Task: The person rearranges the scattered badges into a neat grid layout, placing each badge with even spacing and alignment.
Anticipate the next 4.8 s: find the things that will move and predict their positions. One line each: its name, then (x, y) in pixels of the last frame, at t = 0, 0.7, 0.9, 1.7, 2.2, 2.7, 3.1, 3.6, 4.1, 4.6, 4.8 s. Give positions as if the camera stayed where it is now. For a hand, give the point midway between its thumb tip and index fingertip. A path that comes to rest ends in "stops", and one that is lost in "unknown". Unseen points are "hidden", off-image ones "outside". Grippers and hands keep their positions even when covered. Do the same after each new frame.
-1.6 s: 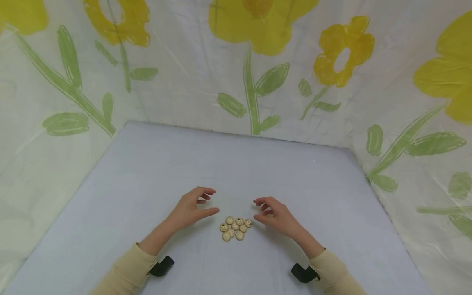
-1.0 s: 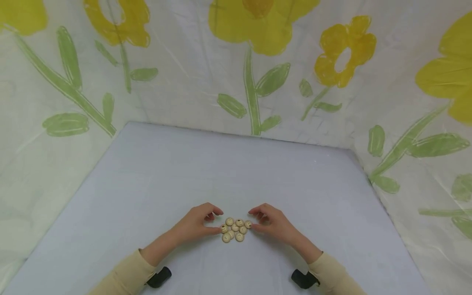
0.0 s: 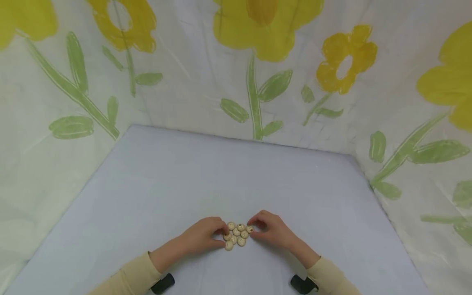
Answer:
round wooden badge with dark mark: (250, 229) (251, 229) (251, 227) (245, 207) (236, 181) (227, 165) (224, 154) (220, 151) stops
left hand: (224, 241) (222, 241) (223, 241) (223, 250) (224, 250) (224, 253) stops
right hand: (247, 230) (247, 229) (247, 228) (241, 208) (233, 182) (226, 165) (222, 155) (218, 151) stops

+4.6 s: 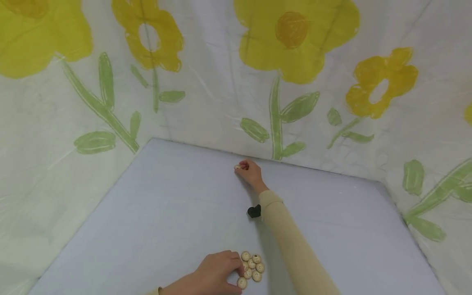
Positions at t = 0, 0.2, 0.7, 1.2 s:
right hand: (235, 167) (237, 167) (244, 176) (246, 197)

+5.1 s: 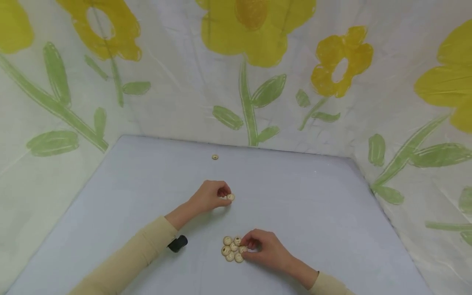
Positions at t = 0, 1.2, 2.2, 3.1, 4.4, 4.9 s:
round wooden badge: (231, 197) (236, 163) stops
left hand: (227, 199) (232, 164) (233, 160) (233, 159) (227, 190) (225, 211)

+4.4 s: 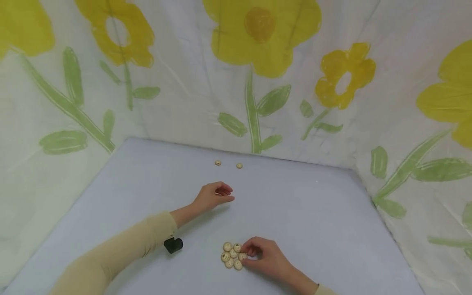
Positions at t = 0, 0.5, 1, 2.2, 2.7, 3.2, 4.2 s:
round wooden badge: (242, 256) (242, 256) (242, 256) (244, 256) (244, 256) (245, 255) (250, 235)
left hand: (229, 195) (227, 216) (223, 243) (225, 259) stops
right hand: (239, 256) (238, 256) (238, 256) (240, 257) (240, 257) (241, 257) (246, 236)

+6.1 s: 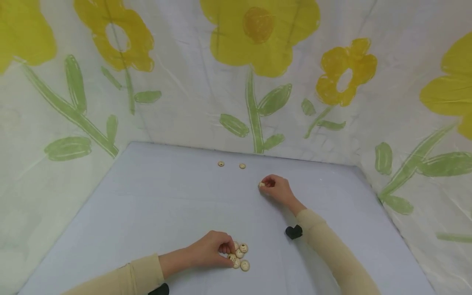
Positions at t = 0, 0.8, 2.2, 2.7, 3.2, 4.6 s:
round wooden badge: (262, 185) (264, 174) (264, 169) stops
right hand: (258, 186) (262, 175) (262, 170) (263, 170) (267, 171) (259, 201)

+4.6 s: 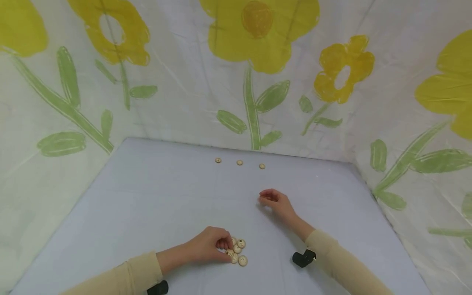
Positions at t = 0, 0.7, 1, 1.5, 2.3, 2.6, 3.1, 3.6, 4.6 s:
round wooden badge with dark mark: (230, 253) (230, 253) (230, 253) (230, 253) (230, 252) (230, 251) (226, 229) (222, 204) (216, 178)
right hand: (257, 197) (250, 215) (248, 220) (244, 231) (241, 242) stops

